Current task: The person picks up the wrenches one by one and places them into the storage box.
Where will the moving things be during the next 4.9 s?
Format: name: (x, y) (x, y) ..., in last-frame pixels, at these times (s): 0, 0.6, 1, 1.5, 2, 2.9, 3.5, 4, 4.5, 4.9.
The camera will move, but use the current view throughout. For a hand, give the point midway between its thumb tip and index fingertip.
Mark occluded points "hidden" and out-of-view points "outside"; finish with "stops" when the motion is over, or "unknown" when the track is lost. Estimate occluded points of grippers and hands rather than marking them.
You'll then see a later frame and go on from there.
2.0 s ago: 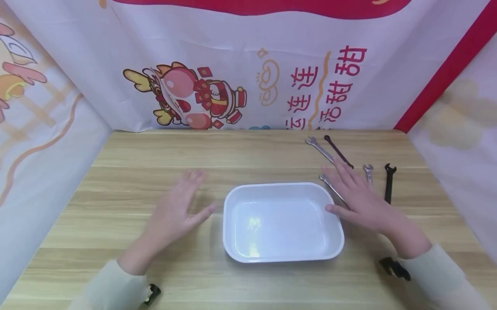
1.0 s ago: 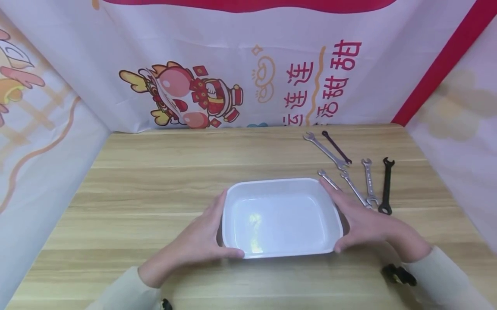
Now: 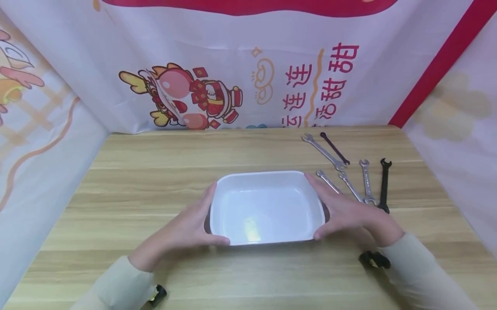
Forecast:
white plastic storage box: (267, 208) (258, 200) (250, 193) (243, 185) (239, 180) (243, 181) stops
left hand: (221, 209) (214, 199) (207, 193) (201, 183) (200, 176) (209, 178) stops
right hand: (303, 202) (293, 194) (284, 186) (276, 178) (270, 174) (271, 173) (272, 172) (284, 162) (299, 151) (308, 154)

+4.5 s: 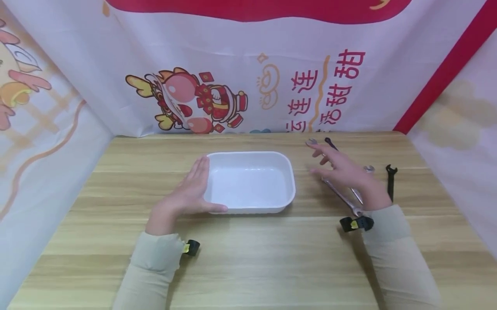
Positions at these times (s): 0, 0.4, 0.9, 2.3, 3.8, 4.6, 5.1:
right hand: (305, 156) (313, 159) (319, 155) (319, 163) (317, 162) (325, 158) (326, 157)

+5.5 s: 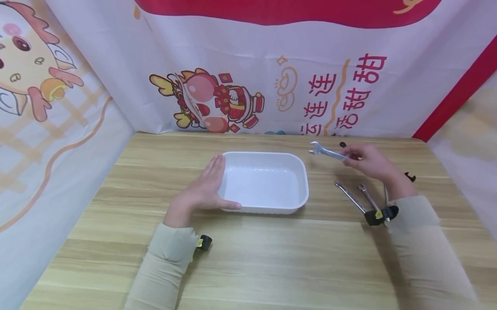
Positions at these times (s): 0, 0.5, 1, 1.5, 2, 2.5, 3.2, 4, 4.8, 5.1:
long silver open-end wrench: (341, 157) (327, 160) (312, 163) (293, 167) (274, 173) (264, 183) (258, 193) (259, 197) (259, 202) (259, 202)
right hand: (337, 160) (323, 163) (308, 165) (291, 169) (273, 175) (263, 186) (258, 196) (256, 199) (258, 204) (258, 205)

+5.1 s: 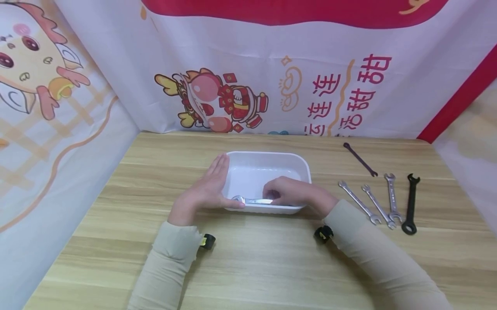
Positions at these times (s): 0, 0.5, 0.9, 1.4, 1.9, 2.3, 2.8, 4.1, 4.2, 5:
right hand: (261, 204) (263, 204) (261, 200) (267, 191) (278, 181) (289, 173) (312, 164) (342, 154) (343, 154) (353, 155)

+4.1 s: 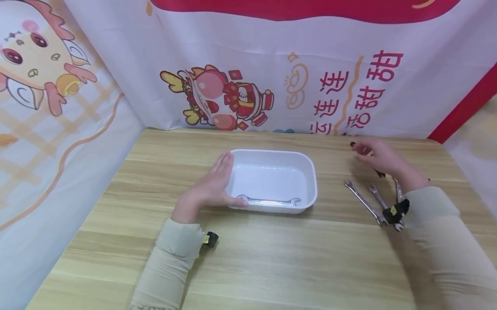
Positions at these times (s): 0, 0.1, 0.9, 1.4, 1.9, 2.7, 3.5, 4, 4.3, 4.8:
right hand: (349, 154) (350, 153) (360, 155) (362, 159) (362, 162) (362, 164) (362, 164) (363, 161) (363, 158) (357, 157)

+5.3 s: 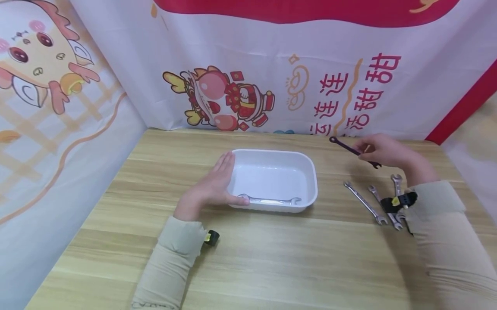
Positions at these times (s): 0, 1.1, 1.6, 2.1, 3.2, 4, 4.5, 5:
slim dark combination wrench: (356, 152) (334, 155) (322, 155) (307, 160) (282, 173) (270, 187) (268, 190) (268, 193)
right hand: (349, 154) (330, 157) (319, 158) (305, 162) (279, 176) (266, 189) (264, 193) (264, 195)

